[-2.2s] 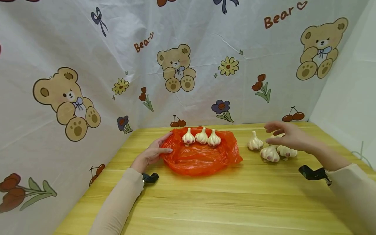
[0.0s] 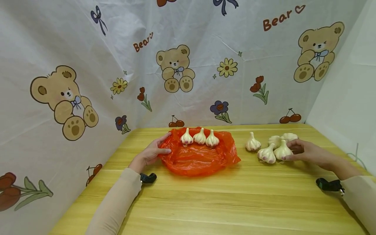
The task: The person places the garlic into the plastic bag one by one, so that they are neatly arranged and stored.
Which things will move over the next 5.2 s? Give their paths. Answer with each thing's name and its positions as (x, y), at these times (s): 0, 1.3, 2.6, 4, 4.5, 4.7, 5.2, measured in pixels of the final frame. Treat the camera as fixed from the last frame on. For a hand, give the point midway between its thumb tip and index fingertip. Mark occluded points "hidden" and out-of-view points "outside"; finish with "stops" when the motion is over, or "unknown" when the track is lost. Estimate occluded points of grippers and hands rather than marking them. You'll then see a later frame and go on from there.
white garlic bulb: (283, 151) (284, 144) (251, 130) (200, 126) (190, 133) (188, 136) (186, 142)
right hand: (290, 153) (287, 143) (251, 132) (200, 129) (190, 134) (188, 137) (186, 143)

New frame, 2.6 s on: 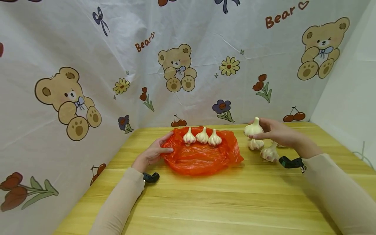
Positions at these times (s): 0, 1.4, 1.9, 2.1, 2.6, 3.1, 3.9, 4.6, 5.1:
white garlic bulb: (254, 129) (202, 126) (192, 132) (190, 135) (188, 141) (187, 145) stops
right hand: (253, 131) (202, 128) (192, 133) (190, 137) (188, 143) (189, 147) (193, 143) (199, 142) (207, 142)

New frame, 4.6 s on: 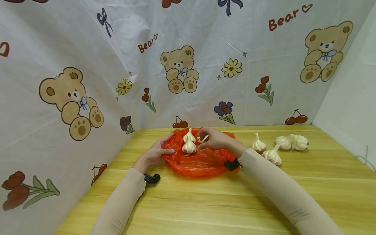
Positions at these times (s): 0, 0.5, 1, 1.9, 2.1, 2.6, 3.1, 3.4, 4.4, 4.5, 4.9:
right hand: (200, 144) (209, 144) (224, 148) (256, 143) (262, 141) (273, 140) (275, 145) (273, 149) (272, 159) stops

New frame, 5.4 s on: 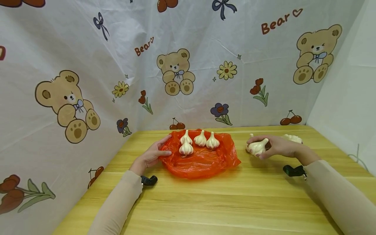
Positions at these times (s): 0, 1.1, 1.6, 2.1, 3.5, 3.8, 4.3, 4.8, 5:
white garlic bulb: (257, 148) (235, 137) (222, 133) (210, 130) (198, 142) (198, 146) (198, 148) stops
right hand: (257, 151) (234, 140) (221, 136) (210, 134) (199, 147) (200, 149) (200, 148) (203, 144) (205, 143)

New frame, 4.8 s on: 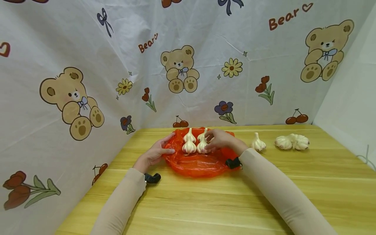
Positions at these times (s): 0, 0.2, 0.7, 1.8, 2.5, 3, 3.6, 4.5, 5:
white garlic bulb: (258, 144) (258, 144) (258, 144) (258, 144) (258, 144) (259, 145) (259, 145) (253, 136) (248, 128)
right hand: (207, 143) (209, 142) (218, 138) (251, 132) (260, 135) (256, 141) (255, 144) (251, 137) (245, 130)

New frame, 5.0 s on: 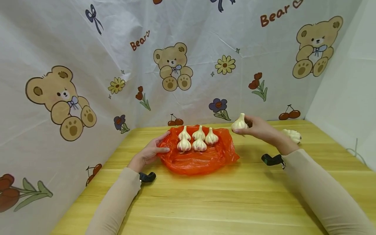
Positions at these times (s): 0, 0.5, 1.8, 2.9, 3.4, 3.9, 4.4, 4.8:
white garlic bulb: (240, 125) (221, 122) (210, 139) (211, 147) stops
right hand: (238, 127) (219, 124) (211, 142) (213, 146) (217, 137) (226, 131) (240, 128) (255, 126)

